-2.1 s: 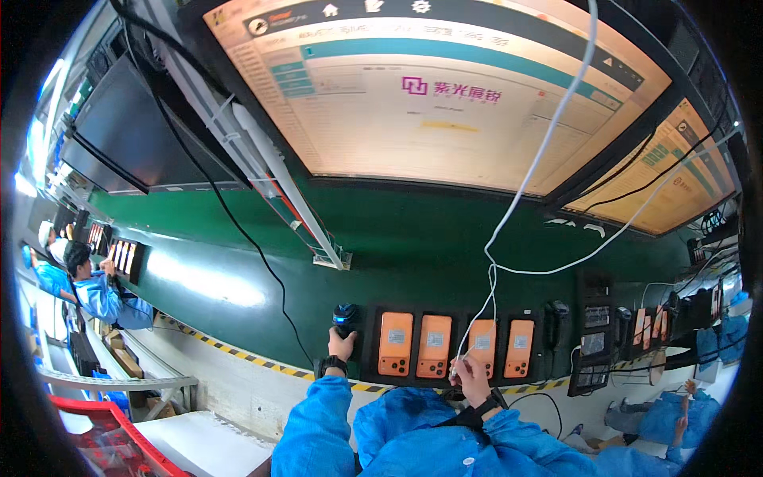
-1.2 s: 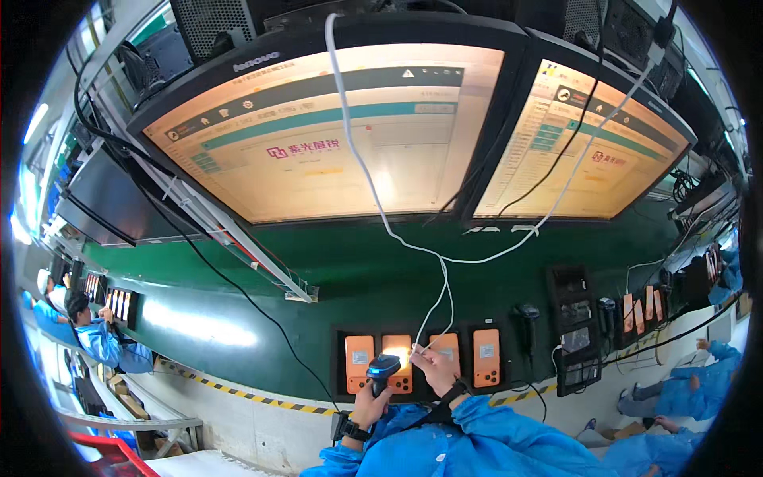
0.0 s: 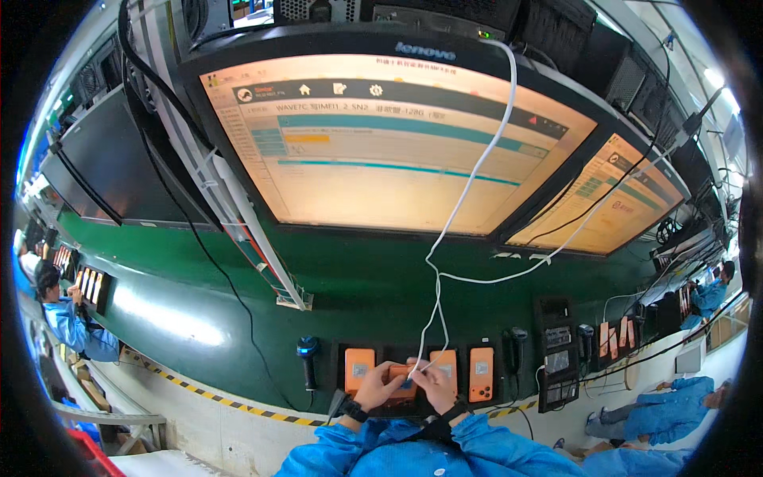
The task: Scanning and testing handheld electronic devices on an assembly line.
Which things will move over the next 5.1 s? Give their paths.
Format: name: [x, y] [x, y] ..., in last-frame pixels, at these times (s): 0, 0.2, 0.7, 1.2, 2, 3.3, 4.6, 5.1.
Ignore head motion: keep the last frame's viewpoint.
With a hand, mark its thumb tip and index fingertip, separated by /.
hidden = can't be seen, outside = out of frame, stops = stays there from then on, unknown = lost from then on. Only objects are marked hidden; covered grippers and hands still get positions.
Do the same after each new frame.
black barcode scanner: [517, 347] [517, 347] [517, 347] [517, 347] [515, 342] [467, 387] [510, 357] [510, 357]
orange phone with label: [401, 379] [409, 385] [406, 389] [409, 387] [402, 354] stops
orange phone with label: [445, 367] [445, 367] [445, 367] [445, 367] [445, 367] [445, 367] [456, 385] [456, 392]
white USB cable: [442, 235] [445, 233] [426, 237] [419, 228] [450, 221] stops
white USB cable: [548, 256] [555, 263] [550, 261] [548, 252] [588, 278] [545, 286] [527, 255] [545, 291]
left hand: [401, 377]/[399, 367] [406, 382]/[406, 374] [404, 387]/[406, 378] [405, 387]/[406, 378] [414, 382]/[417, 363] [416, 386]/[421, 378] [447, 382]/[449, 373] [454, 390]/[455, 380]
right hand: [414, 372]/[410, 369] [424, 366]/[422, 362] [416, 374]/[416, 370] [415, 378]/[416, 373] [501, 359]/[514, 355] [462, 395]/[472, 383] [481, 356]/[476, 358] [469, 379]/[468, 376]

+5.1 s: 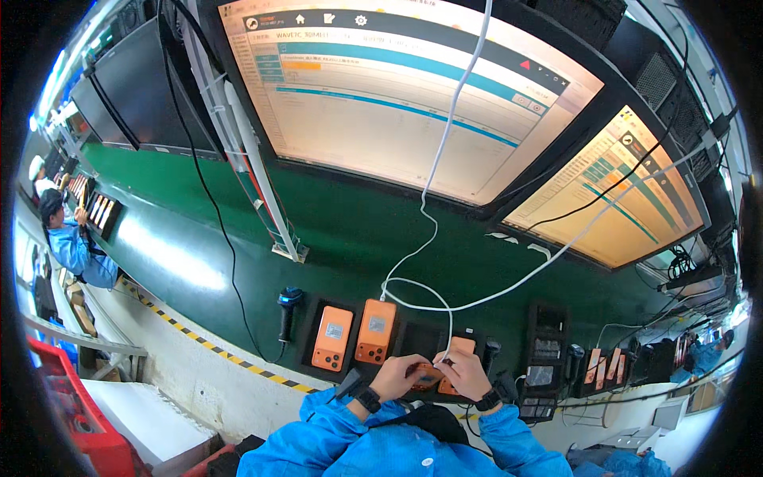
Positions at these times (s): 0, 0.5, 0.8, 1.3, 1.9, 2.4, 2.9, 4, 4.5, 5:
orange phone with label: [423, 374] [428, 361] [426, 338] [433, 340] stops
white USB cable: [531, 275] [525, 271] [524, 247] [524, 247] [524, 247] hidden hidden hidden hidden hidden
white USB cable: hidden hidden hidden [654, 318] [654, 318] [654, 318] [654, 318] [654, 318] [657, 295] [654, 300]
left hand: [423, 373]/[427, 363] [417, 359]/[417, 352] [419, 342]/[418, 320] [419, 380]/[424, 365] [472, 418]/[475, 414] [515, 462]/[513, 458] [562, 439]/[560, 437] [587, 370]/[582, 366] [589, 378]/[586, 374] [570, 371]/[566, 361]
right hand: [440, 365]/[440, 361] [441, 370]/[446, 359] [432, 390]/[438, 381] [463, 402]/[464, 394] [437, 468]/[433, 468] outside/[460, 475] [494, 476]/[492, 473] [602, 370]/[599, 367] [598, 358]/[592, 363] [595, 367]/[586, 370]

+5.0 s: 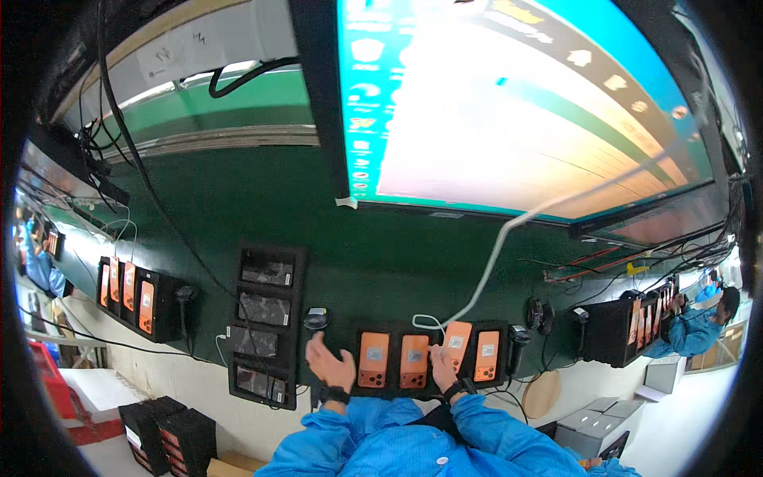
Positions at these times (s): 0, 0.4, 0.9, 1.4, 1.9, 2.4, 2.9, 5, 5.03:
grey and black barcode scanner: [316, 324] [340, 347] [399, 369] [399, 363] [398, 365] [398, 362] [359, 348] [322, 334] [322, 334]
orange phone with label: [414, 361] [414, 361] [414, 361] [414, 361] [414, 361] [414, 361] [414, 361] [408, 345] [410, 345]
white USB cable: [503, 233] [451, 231] [437, 207] [432, 190] [439, 194] [445, 194] [447, 200] [529, 205] [529, 205]
left hand: [342, 351]/[321, 335] [355, 356]/[347, 353] [401, 381]/[387, 374] [405, 375]/[390, 370] [402, 375]/[390, 371] [402, 375]/[390, 370] [365, 362]/[351, 354] [406, 340]/[400, 328] [408, 341]/[400, 327]
right hand: [434, 348]/[428, 348] [431, 345]/[424, 343] [423, 342]/[413, 341] [426, 331]/[413, 334] [424, 333]/[416, 337] [426, 333]/[418, 335] [419, 332]/[413, 340] [453, 354]/[457, 346] [455, 352]/[460, 344]

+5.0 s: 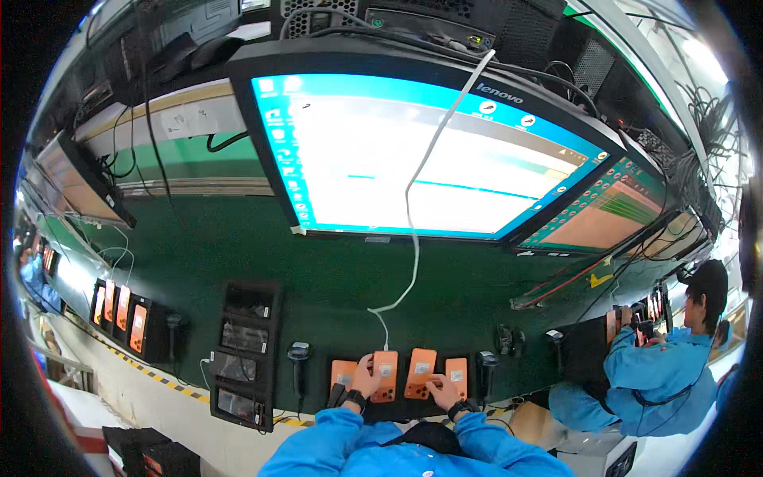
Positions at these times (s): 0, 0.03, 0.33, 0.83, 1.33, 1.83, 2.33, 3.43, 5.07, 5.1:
orange phone with label: [384, 376] [386, 374] [385, 332] stops
orange phone with label: [420, 373] [420, 373] [419, 373] [418, 379] [424, 382] [419, 343] stops
left hand: [381, 370]/[375, 359] [382, 370]/[375, 358] [351, 413]/[346, 398] [341, 410]/[338, 401] [344, 409]/[343, 398] [323, 404]/[308, 403] [330, 372]/[316, 361] [338, 403]/[339, 398] [182, 436]/[192, 438] [180, 434]/[189, 435]
right hand: [428, 383]/[432, 376] [430, 382]/[435, 375] [422, 349]/[430, 347] [417, 350]/[421, 354] [430, 353]/[432, 354] [459, 390]/[471, 396] [460, 371]/[475, 364] [436, 399]/[435, 396] [227, 424]/[229, 420] [221, 421]/[223, 418]

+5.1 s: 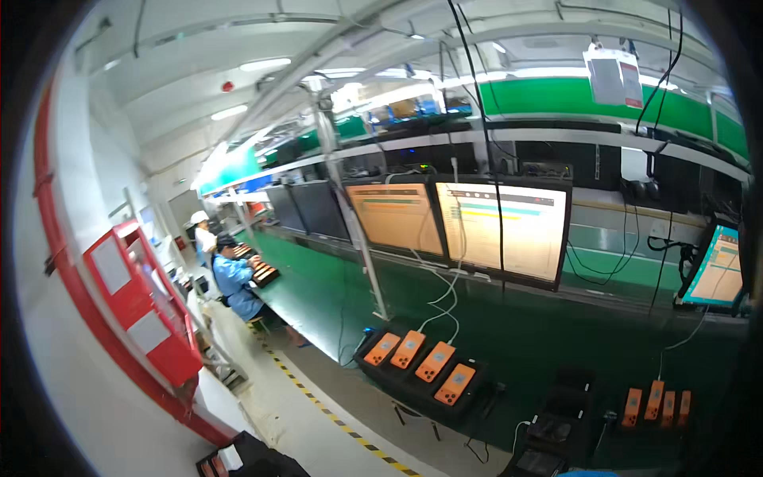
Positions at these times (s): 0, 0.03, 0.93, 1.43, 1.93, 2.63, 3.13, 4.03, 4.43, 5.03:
left hand: outside outside [372, 417]/[375, 420] [375, 405]/[379, 404] [370, 443]/[373, 441] outside outside outside [341, 460]/[344, 461] [356, 409]/[360, 409]
right hand: outside outside [437, 404]/[442, 403] [444, 406]/[448, 407] [484, 441]/[485, 444] outside outside outside outside outside

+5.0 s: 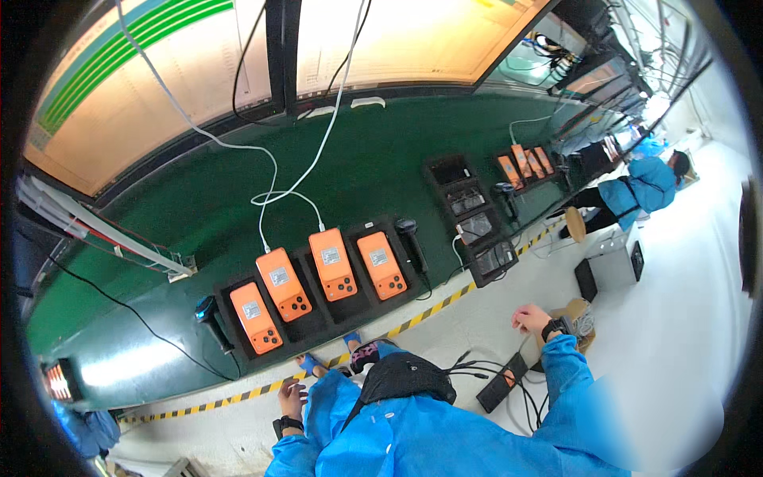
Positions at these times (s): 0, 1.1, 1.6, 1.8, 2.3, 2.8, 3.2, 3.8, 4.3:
left hand: [297, 386]/[297, 381] [321, 341]/[321, 331] [292, 337]/[291, 328] [281, 327]/[280, 311] [315, 351]/[319, 338] [255, 407]/[252, 409] [266, 401]/[266, 403] [276, 387]/[277, 388] [267, 410]/[269, 410]
right hand: [513, 316]/[511, 323] [340, 263]/[343, 253] [323, 297]/[326, 264] [325, 298]/[328, 264] [334, 274]/[337, 255] [446, 250]/[431, 248] [422, 254]/[411, 255] [425, 250]/[411, 252] [435, 239]/[420, 239]

